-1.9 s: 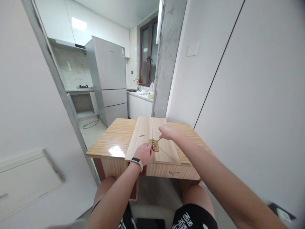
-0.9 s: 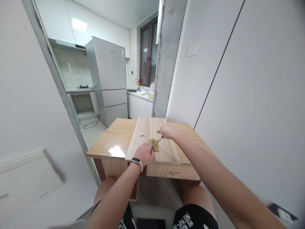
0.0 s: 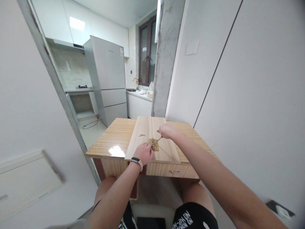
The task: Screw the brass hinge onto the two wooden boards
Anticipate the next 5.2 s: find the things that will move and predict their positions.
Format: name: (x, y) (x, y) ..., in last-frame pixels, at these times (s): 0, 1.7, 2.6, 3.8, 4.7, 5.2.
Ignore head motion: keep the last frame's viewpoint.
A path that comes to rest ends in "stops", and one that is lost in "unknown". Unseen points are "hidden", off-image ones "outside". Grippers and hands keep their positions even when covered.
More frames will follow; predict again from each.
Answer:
yellow and black screwdriver: (162, 137) hidden (161, 139) (154, 138) (146, 131) (158, 132)

